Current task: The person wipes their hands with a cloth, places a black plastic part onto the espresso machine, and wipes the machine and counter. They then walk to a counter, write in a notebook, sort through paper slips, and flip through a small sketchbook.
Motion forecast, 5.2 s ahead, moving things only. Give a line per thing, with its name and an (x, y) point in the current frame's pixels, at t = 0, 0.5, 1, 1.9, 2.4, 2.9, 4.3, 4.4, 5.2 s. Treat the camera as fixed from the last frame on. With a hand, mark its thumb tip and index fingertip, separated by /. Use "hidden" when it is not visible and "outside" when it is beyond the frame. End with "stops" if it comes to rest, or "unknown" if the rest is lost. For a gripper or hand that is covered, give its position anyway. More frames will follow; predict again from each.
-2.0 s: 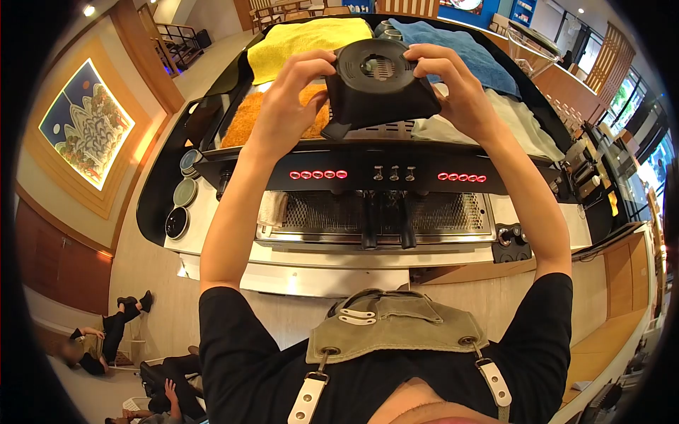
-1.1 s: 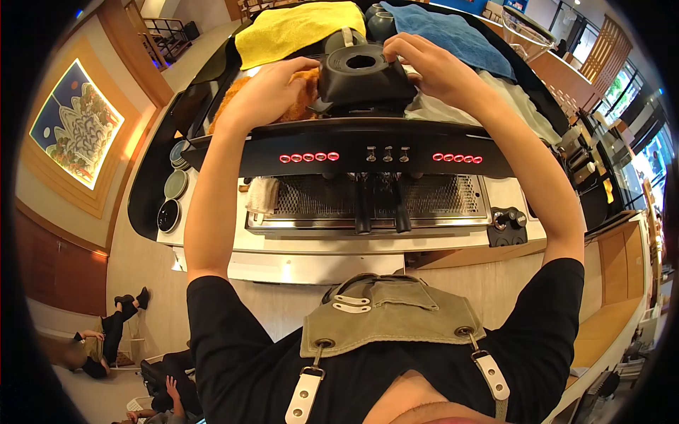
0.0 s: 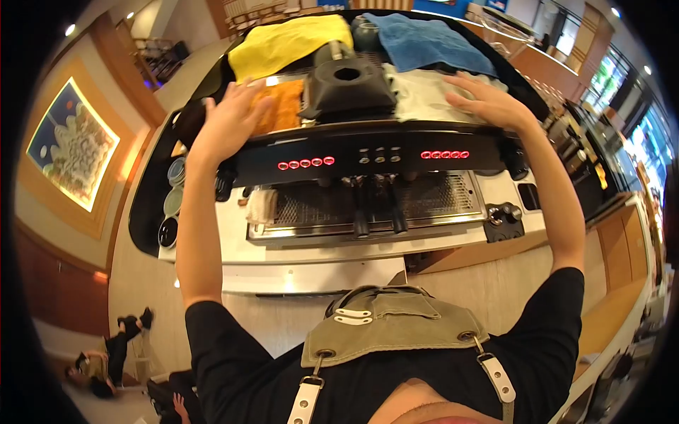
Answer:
orange cloth: (272, 107) (272, 107) (272, 107) (272, 107) (282, 102) (268, 261) (211, 277) (199, 276) (373, 272)
left hand: (266, 103)/(259, 83) (323, 272)/(338, 259) (403, 298)/(397, 294) (506, 330)/(504, 318) (278, 106)/(267, 100) (312, 246)/(310, 220) (234, 364)/(238, 365) (238, 368)/(242, 369) (251, 359)/(255, 360)
right hand: (448, 100)/(446, 79) (500, 141)/(492, 117) (477, 338)/(480, 335) (531, 357)/(527, 357) (525, 327)/(515, 327) (419, 328)/(387, 287) (198, 286)/(202, 266) (187, 288)/(190, 269) (344, 271)/(360, 258)

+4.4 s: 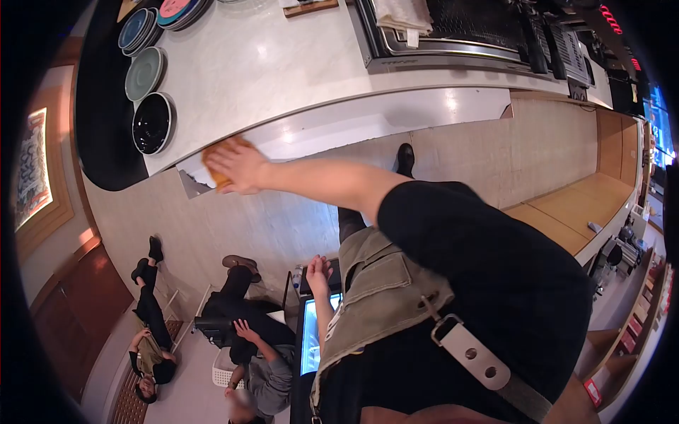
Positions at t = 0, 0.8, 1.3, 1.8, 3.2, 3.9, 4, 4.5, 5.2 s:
orange cloth: (226, 161) (486, 103) (420, 108) (468, 101) (561, 91) (562, 26) (558, 24) (564, 28) (579, 100)
left hand: (318, 260)/(319, 257) (334, 240)/(336, 238) (324, 261)/(326, 262) (327, 231)/(327, 229) (350, 193)/(346, 192) (390, 195)/(386, 194) (391, 194)/(386, 194) (389, 192)/(385, 190) (337, 201)/(336, 199)
right hand: (220, 192)/(209, 159) (451, 98)/(462, 83) (401, 125)/(399, 98) (444, 111)/(443, 93) (555, 92)/(554, 85) (555, 36)/(552, 21) (552, 34)/(546, 18) (562, 43)/(555, 27) (587, 97)/(580, 88)

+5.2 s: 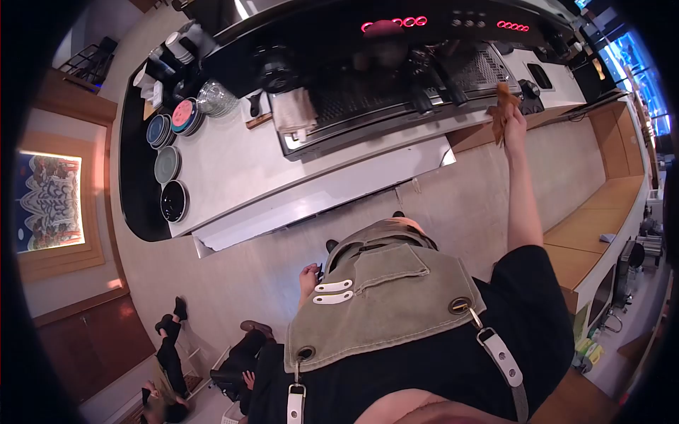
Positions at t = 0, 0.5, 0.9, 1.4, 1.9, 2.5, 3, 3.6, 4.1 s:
orange cloth: (503, 112) (338, 82) (369, 84) (390, 124) (453, 120) outside outside outside hidden
left hand: (314, 265)/(315, 263) (288, 264)/(291, 267) (275, 224)/(280, 226) (290, 273)/(291, 276) (288, 252)/(290, 252) (286, 277)/(288, 277) (286, 266)/(288, 266) (368, 218)/(366, 220) (496, 208)/(495, 204)
right hand: (506, 104)/(499, 100) (329, 103)/(323, 90) (350, 104)/(346, 94) (382, 142)/(385, 127) (465, 103)/(447, 70) outside outside (438, 313)/(436, 315) (506, 259)/(506, 256)

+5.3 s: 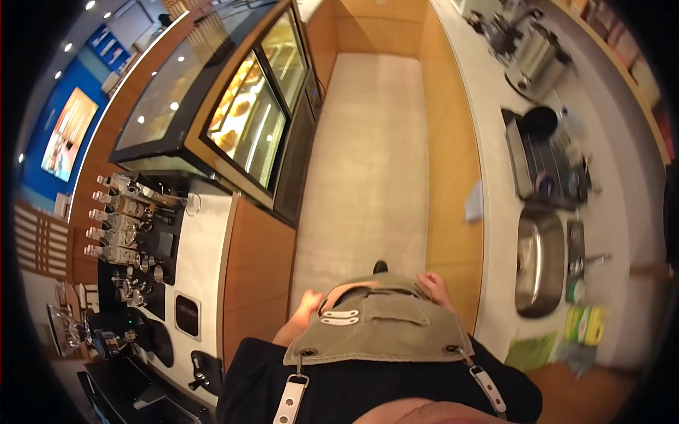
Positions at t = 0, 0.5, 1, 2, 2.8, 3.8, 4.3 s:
slim ballpoint pen: hidden hidden hidden hidden hidden (297, 10) outside
left hand: (324, 293)/(317, 295) (311, 222)/(305, 220) (261, 177)/(253, 177) (275, 84)/(268, 92) (298, 8)/(289, 7) (299, 9)/(295, 13) (306, 3)/(302, 3)
right hand: (421, 277)/(418, 279) (423, 200)/(421, 198) (427, 183)/(426, 185) (429, 92)/(426, 93) (376, 28)/(377, 31) (299, 9)/(299, 10) outside

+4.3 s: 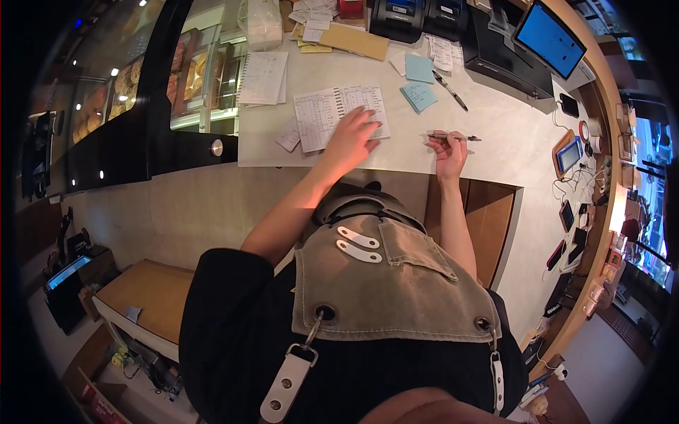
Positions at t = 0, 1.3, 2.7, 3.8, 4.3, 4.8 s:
slim ballpoint pen: (453, 138) (437, 146) stops
left hand: (373, 138)/(374, 124) (355, 138)/(353, 119) (358, 127)/(351, 103) (361, 142)/(355, 117) (361, 129)/(354, 104) (368, 142)/(363, 116)
right hand: (450, 135)/(448, 132) (414, 133)/(417, 139) stops

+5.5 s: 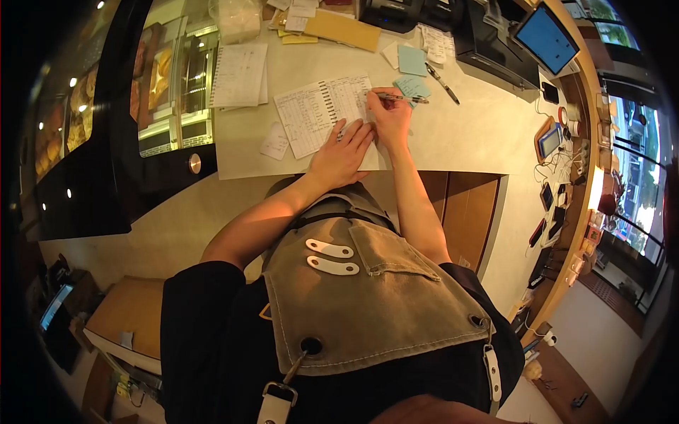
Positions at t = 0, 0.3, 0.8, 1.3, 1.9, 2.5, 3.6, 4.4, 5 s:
slim ballpoint pen: (399, 99) (404, 96) (396, 106) (389, 100) (388, 101) (389, 100) (390, 100) (391, 101) (416, 111)
right hand: (370, 94)/(373, 92) (377, 88)/(380, 85) (371, 99)/(375, 96) (366, 97)/(368, 94) (364, 97)/(368, 94) (365, 96)/(367, 94) (366, 96)/(369, 93) (366, 96)/(370, 92) (397, 100)/(398, 95)

